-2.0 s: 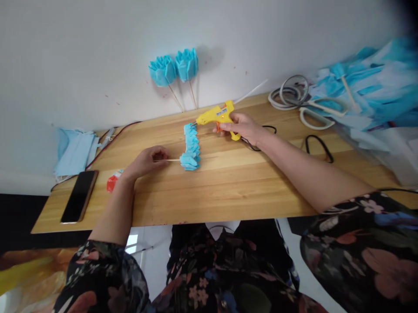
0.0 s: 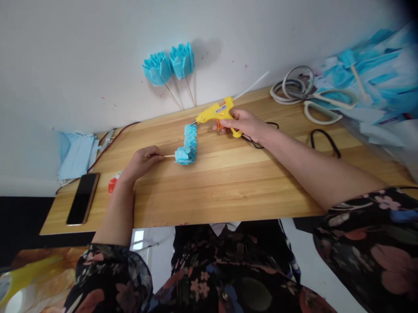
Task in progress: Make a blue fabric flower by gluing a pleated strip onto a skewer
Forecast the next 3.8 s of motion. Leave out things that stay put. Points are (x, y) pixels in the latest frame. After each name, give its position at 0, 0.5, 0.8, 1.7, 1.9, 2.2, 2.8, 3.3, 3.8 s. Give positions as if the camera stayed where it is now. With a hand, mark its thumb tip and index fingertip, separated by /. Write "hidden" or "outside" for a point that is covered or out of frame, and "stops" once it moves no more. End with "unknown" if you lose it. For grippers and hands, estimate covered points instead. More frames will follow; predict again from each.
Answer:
yellow hot glue gun: (220, 110) (220, 110) (220, 110) (218, 116) (218, 115) (218, 116) (216, 117) (235, 97) (216, 126)
right hand: (213, 122)/(218, 121) (217, 122)/(217, 121) (215, 122)/(218, 121) (214, 128)/(215, 127) (214, 128)/(215, 127) (214, 128)/(216, 127) (212, 125)/(213, 128) (228, 106)/(229, 110) (212, 138)/(212, 136)

